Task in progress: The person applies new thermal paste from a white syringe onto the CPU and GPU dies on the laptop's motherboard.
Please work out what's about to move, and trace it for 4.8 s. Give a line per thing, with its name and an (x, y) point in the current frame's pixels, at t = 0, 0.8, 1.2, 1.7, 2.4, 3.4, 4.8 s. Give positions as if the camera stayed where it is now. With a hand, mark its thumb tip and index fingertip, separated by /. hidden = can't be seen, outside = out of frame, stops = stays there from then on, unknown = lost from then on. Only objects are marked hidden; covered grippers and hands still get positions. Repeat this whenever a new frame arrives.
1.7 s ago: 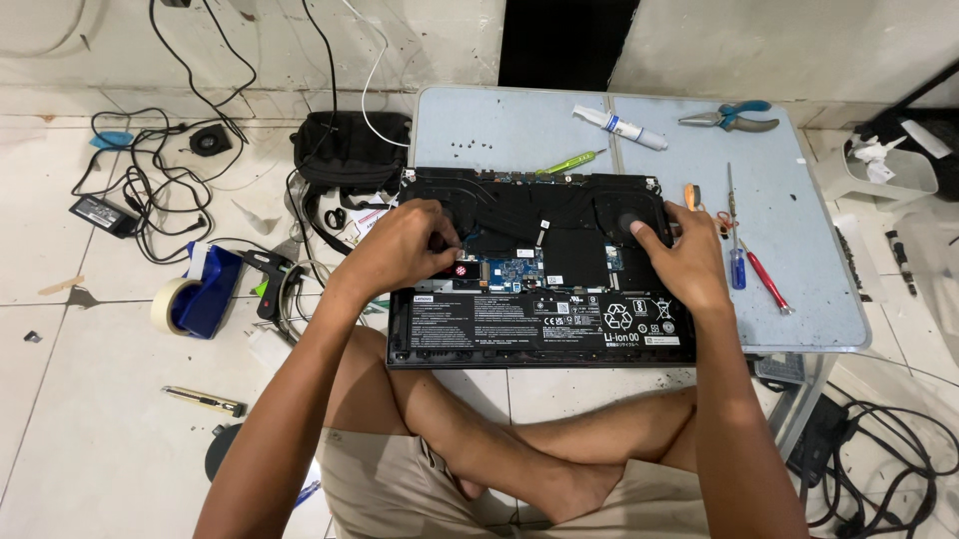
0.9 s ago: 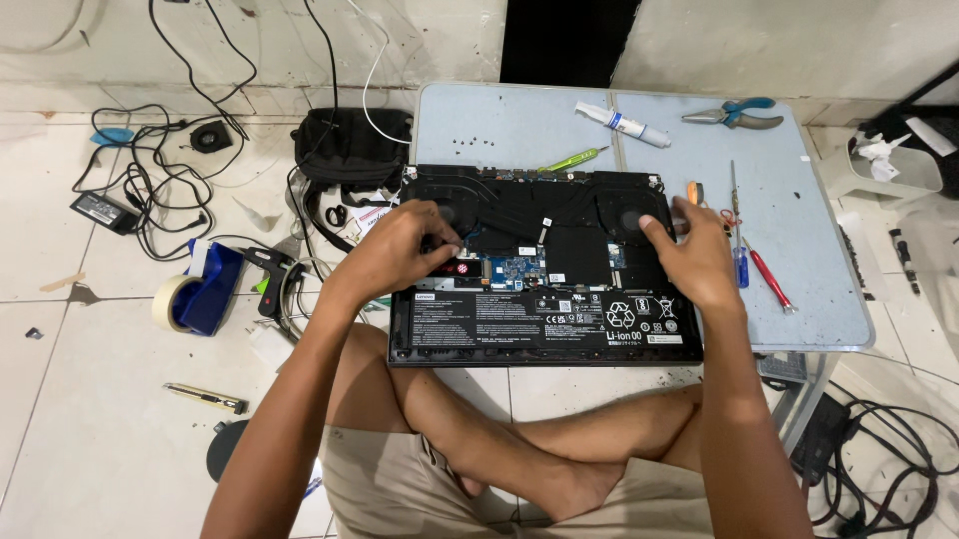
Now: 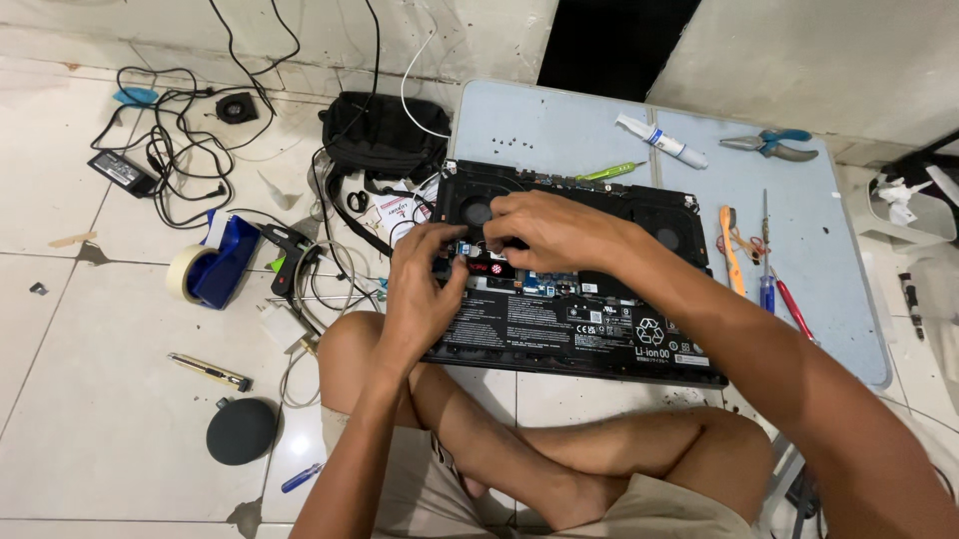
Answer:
black SSD cover flap: (490, 247) (485, 247) (484, 249) (485, 249) (492, 251) (487, 266) (474, 268)
left hand: (461, 267)/(468, 238) (440, 263)/(456, 229) (445, 260)/(455, 227) (443, 262)/(458, 230) (496, 263)/(495, 259) (418, 251)/(427, 233) (440, 272)/(437, 265)
right hand: (509, 263)/(502, 265) (506, 262)/(499, 264) (502, 262)/(492, 266) (503, 262)/(497, 267) (587, 230)/(588, 208) (521, 302)/(508, 240) (493, 304)/(490, 264)

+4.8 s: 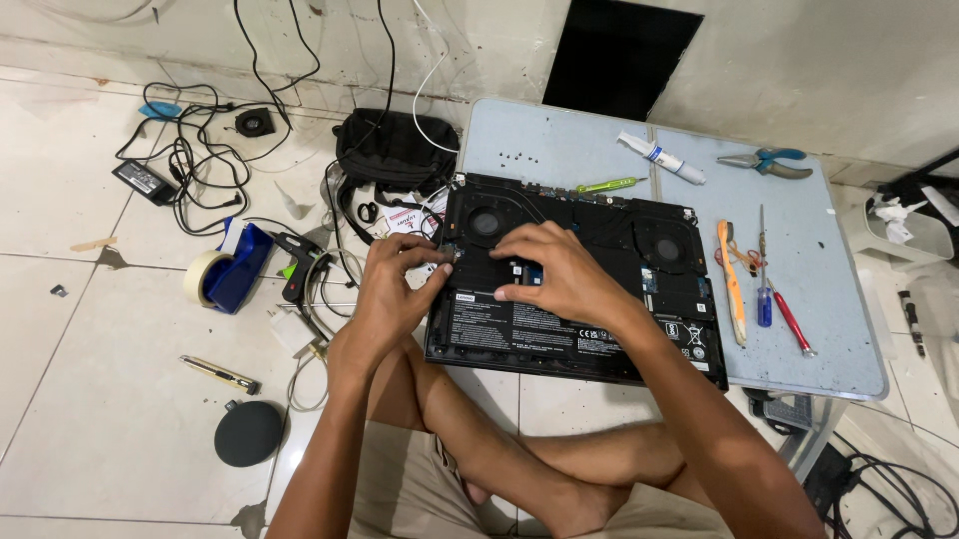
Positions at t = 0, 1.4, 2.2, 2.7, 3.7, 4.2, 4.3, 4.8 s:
black SSD cover flap: (481, 273) (493, 273) (506, 276) (488, 273) stops
tiny black screw: hidden hidden hidden hidden (539, 156) (610, 237) (651, 266) (600, 259)
left hand: (449, 276)/(446, 269) (474, 295)/(478, 279) (508, 285)/(514, 273) (678, 350)/(676, 326) (495, 245)/(495, 233) (615, 251)/(620, 239) (655, 286)/(659, 270) (595, 269)/(603, 275)
right hand: (499, 307)/(496, 269) (560, 318)/(534, 304) (681, 302)/(669, 278) (718, 336)/(695, 313) (542, 169)/(542, 165) (608, 246)/(603, 244) (652, 273)/(644, 271) (827, 331)/(846, 319)

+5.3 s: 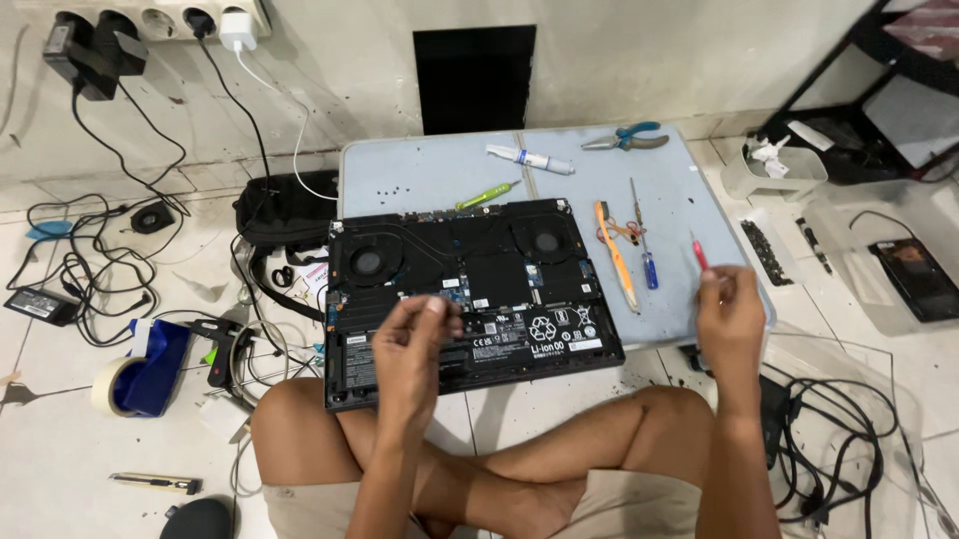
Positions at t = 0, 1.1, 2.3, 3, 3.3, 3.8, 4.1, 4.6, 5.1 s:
red precision screwdriver: (701, 259) (553, 354) (481, 335) (466, 293) stops
tiny black screw: (444, 302) (508, 331) (430, 317) (404, 299) (414, 306) stops
left hand: (440, 311)/(447, 308) (503, 341)/(508, 338) (429, 331)/(438, 330) (334, 319)/(295, 294) (376, 317)/(315, 276) (378, 317)/(323, 275) stops
right hand: (708, 284)/(712, 283) (565, 371)/(569, 359) (488, 343)/(492, 343) (458, 305)/(457, 294) (467, 312)/(462, 303) (472, 308)/(467, 298) stops

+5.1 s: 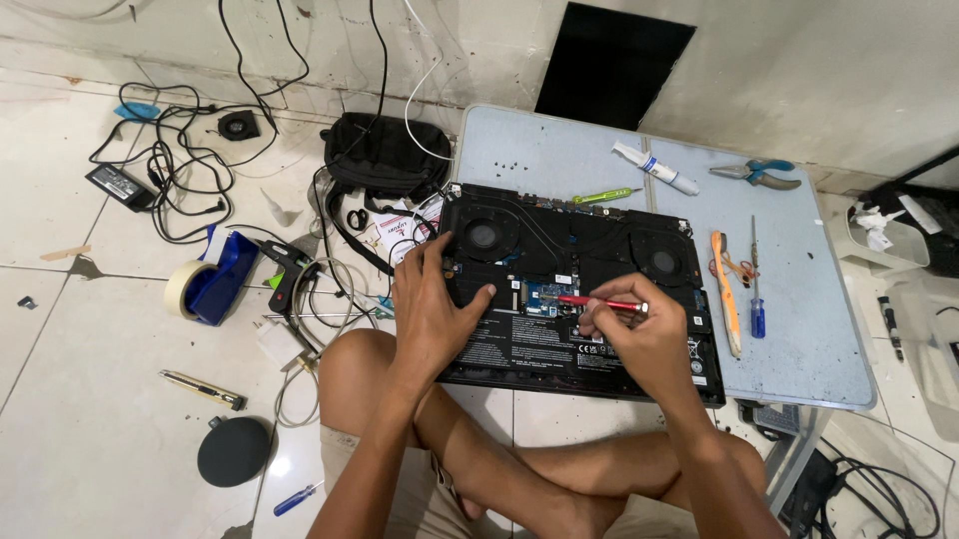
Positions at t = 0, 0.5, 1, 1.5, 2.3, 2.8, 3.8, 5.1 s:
red precision screwdriver: (598, 302) (573, 248) (563, 244) (563, 242) (611, 303) (628, 332) (599, 324) (615, 268)
tiny black screw: (536, 295) (519, 251) (511, 251) (511, 251) (530, 294) (538, 306) (522, 303) (540, 260)
left hand: (491, 299)/(448, 242) (489, 300)/(468, 252) (489, 299)/(466, 253) (488, 301)/(466, 254) (528, 307)/(529, 294) (519, 309)/(533, 308) (517, 309)/(521, 309) (483, 283)/(487, 262)
right hand: (596, 314)/(595, 303) (570, 260)/(568, 251) (561, 256)/(560, 247) (560, 252)/(561, 244) (600, 317)/(603, 302) (623, 340)/(628, 331) (591, 342)/(591, 328) (605, 279)/(606, 265)

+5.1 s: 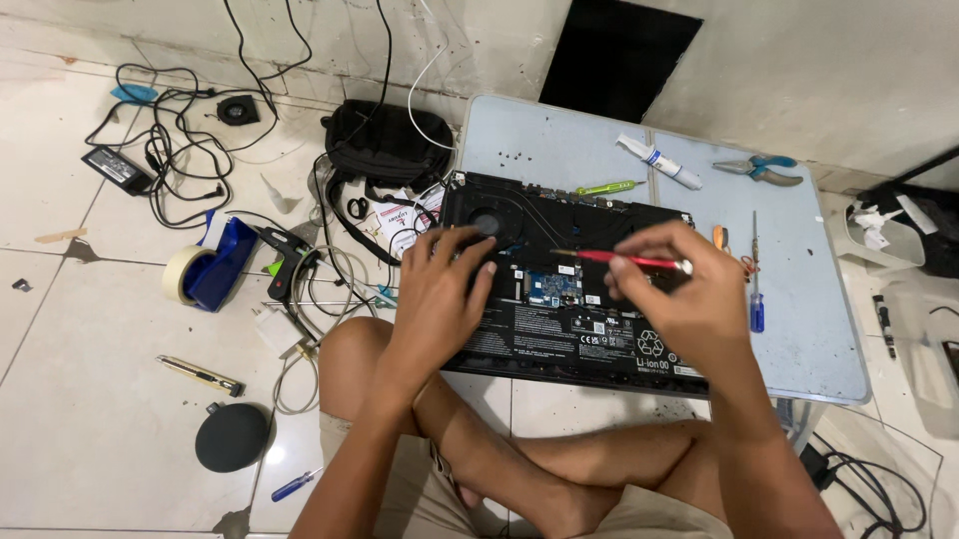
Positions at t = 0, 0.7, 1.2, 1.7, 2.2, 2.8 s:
red precision screwdriver: (625, 259) (559, 233) (553, 233) (526, 222) (527, 211) (525, 220)
tiny black screw: (550, 250) (513, 242) (509, 244) hidden hidden hidden
right hand: (615, 270)/(617, 256) (554, 244)/(557, 235) (547, 243)/(550, 233) (527, 223)/(539, 222) (522, 228)/(534, 220) (522, 221)/(549, 229)

